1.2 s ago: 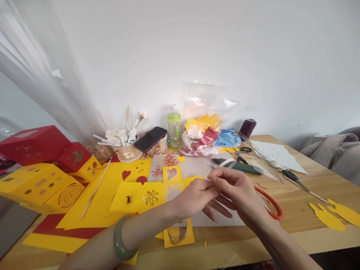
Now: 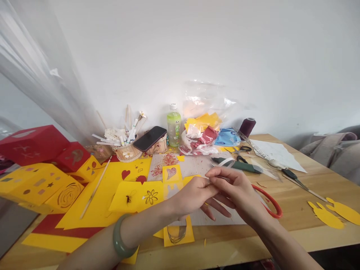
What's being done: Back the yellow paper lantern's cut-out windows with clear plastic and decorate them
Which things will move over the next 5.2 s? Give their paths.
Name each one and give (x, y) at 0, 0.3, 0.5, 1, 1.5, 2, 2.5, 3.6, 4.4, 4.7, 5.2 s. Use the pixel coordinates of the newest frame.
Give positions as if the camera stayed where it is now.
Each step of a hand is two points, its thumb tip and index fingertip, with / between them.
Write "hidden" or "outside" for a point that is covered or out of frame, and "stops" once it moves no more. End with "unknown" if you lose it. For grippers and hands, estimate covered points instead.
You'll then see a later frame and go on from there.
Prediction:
small clear plastic square: (208, 180) (209, 180) (207, 179) (212, 170) (208, 172) (208, 176) (207, 171) (200, 152) (204, 151) (201, 181) (194, 184)
left hand: (226, 182)/(232, 196) (227, 182)/(233, 196) (226, 183)/(231, 196) (217, 175)/(222, 181) (201, 177)/(207, 165) (212, 177)/(219, 182) (200, 162)/(212, 168) (191, 156)/(196, 157) (188, 155)/(195, 149) (191, 181)/(196, 180) (182, 189)/(184, 190)
right hand: (208, 176)/(207, 178) (207, 174)/(208, 182) (208, 177)/(206, 178) (218, 169)/(216, 167) (211, 174)/(206, 179) (211, 175)/(211, 182) (220, 177)/(222, 182) (223, 73)/(220, 75) unknown

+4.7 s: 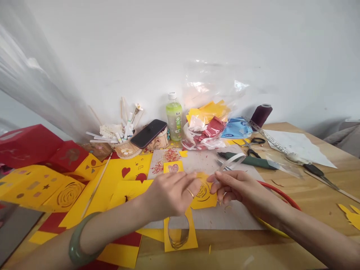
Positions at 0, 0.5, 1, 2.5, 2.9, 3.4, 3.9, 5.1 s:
small clear plastic square: (205, 182) (198, 184) stops
left hand: (193, 183)/(200, 181) (184, 190)/(186, 190) (184, 192)/(185, 189) (180, 189)/(188, 187) (179, 191)/(188, 187) (179, 193)/(187, 187) (182, 195)/(191, 191) (182, 196)/(191, 190)
right hand: (213, 173)/(210, 186) (205, 180)/(210, 192) (203, 187)/(205, 198) (205, 185)/(209, 192) (205, 185)/(209, 193) (206, 186)/(208, 192) stops

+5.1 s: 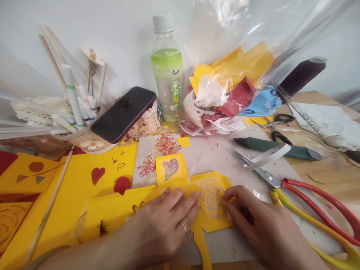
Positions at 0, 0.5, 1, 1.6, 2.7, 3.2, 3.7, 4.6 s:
left hand: (190, 222)/(200, 204) (190, 221)/(200, 203) (188, 220)/(200, 201) (187, 217)/(197, 197) (190, 219)/(201, 204) stops

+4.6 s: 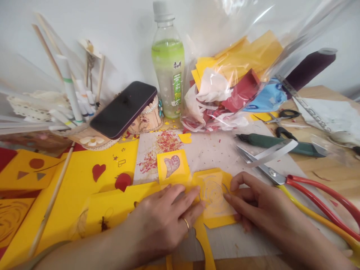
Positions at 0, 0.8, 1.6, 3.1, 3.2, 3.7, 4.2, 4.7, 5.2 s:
yellow paper lantern template with cut-outs: (177, 200) (177, 200) (177, 200) (177, 200) (177, 200) (177, 200) (177, 200) (182, 209) (248, 219)
small clear plastic square: (215, 195) (215, 194) (213, 194) (213, 194) (211, 193) (215, 193) (215, 193) (228, 198) hidden
left hand: (193, 217)/(202, 202) (191, 217)/(202, 203) (194, 221)/(209, 212) (194, 222)/(211, 212) (194, 223)/(212, 212) (175, 190)/(194, 184) (136, 184)/(145, 167) (146, 204)/(154, 174) (205, 234)/(198, 212)
right hand: (224, 194)/(232, 196) (224, 195)/(234, 201) (233, 196)/(235, 204) (234, 244)/(216, 205) (228, 243)/(212, 195) (233, 217)/(210, 188) (245, 194)/(234, 169) (272, 218)/(247, 175) unknown

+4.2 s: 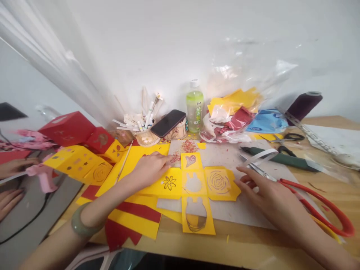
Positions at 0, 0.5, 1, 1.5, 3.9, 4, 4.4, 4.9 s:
yellow paper lantern template with cut-outs: (192, 183) (195, 183) (222, 165) (252, 149) (203, 227) (205, 241) (202, 242) (225, 247)
small clear plastic square: (219, 181) (226, 180) (270, 149) (298, 102) (163, 233) (161, 254) (160, 268) outside
left hand: (170, 165)/(174, 158) (175, 175)/(180, 162) (203, 162)/(202, 161) (234, 156)/(229, 151) unknown
right hand: (239, 181)/(236, 170) (245, 183)/(239, 167) (347, 165)/(295, 155) (266, 210)/(251, 186) outside outside outside (297, 207)/(266, 185)

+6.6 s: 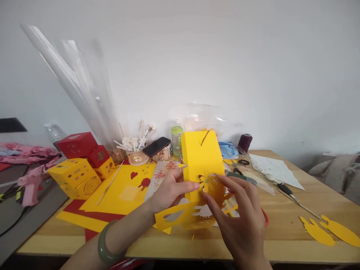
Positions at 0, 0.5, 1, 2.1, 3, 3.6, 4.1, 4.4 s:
yellow paper lantern template with cut-outs: (202, 204) (203, 205) (204, 207) (199, 214) (195, 214) (197, 211) (188, 193) (181, 194)
small clear plastic square: hidden hidden hidden hidden hidden hidden (171, 207) (159, 203)
left hand: (204, 184)/(206, 170) (206, 186)/(209, 169) (204, 180)/(209, 169) (199, 182)/(203, 188) (198, 182)/(200, 189) (205, 178)/(203, 188) (200, 167)/(198, 175) (197, 169)/(184, 174)
right hand: (210, 189)/(217, 177) (206, 192)/(215, 175) (213, 188)/(209, 183) (219, 195)/(219, 187) (222, 207)/(214, 193) (218, 211)/(209, 190) (224, 191)/(224, 182) (223, 179)/(215, 170)

